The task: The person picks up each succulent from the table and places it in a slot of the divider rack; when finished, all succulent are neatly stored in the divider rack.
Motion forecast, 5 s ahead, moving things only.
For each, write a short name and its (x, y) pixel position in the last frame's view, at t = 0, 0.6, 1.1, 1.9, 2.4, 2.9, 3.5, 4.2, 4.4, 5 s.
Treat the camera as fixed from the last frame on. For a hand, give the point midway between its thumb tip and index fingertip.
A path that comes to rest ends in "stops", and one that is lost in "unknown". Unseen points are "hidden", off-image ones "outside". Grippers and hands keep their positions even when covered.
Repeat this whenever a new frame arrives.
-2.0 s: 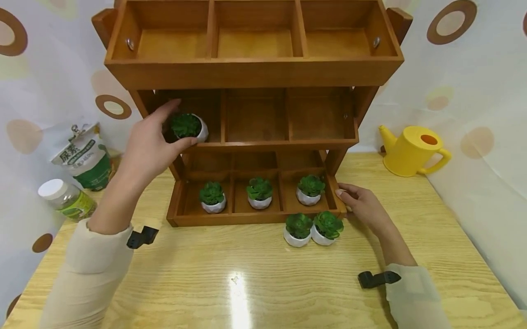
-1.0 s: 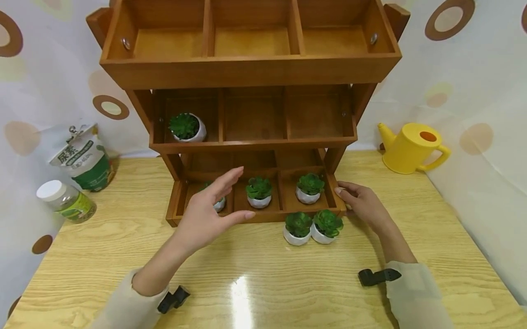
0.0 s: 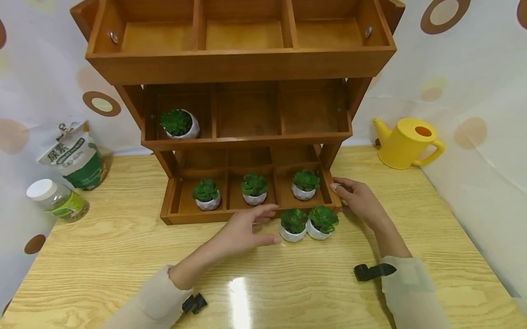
succulent in white pot: (293, 225) (293, 225) (296, 230) (288, 221) (271, 198) (248, 162) (239, 128) (246, 107) (248, 107) (254, 116)
left hand: (286, 219) (297, 226) (303, 226) (295, 216) (280, 198) (259, 162) (250, 130) (257, 106) (259, 105) (262, 116)

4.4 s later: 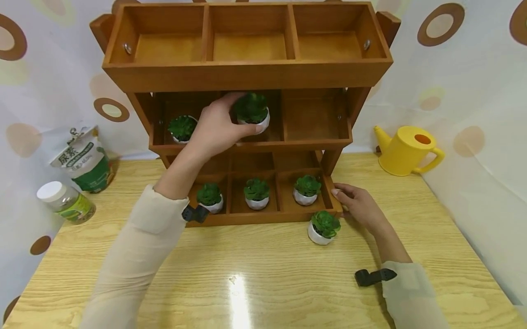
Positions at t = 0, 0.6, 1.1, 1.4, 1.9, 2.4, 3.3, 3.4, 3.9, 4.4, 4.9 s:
succulent in white pot: (252, 113) (258, 122) stops
left hand: (262, 112) (265, 122) (266, 120) (265, 121) (270, 135) (302, 185) (318, 225) (320, 224) (325, 225) (326, 227) (331, 228)

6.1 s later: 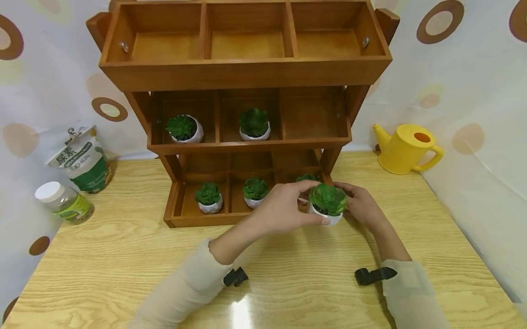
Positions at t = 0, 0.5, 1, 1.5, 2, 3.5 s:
succulent in white pot: (328, 204) (320, 169) (319, 128) (317, 115) (320, 116) (321, 122)
left hand: (330, 202) (322, 168) (320, 128) (319, 116) (322, 117) (322, 120)

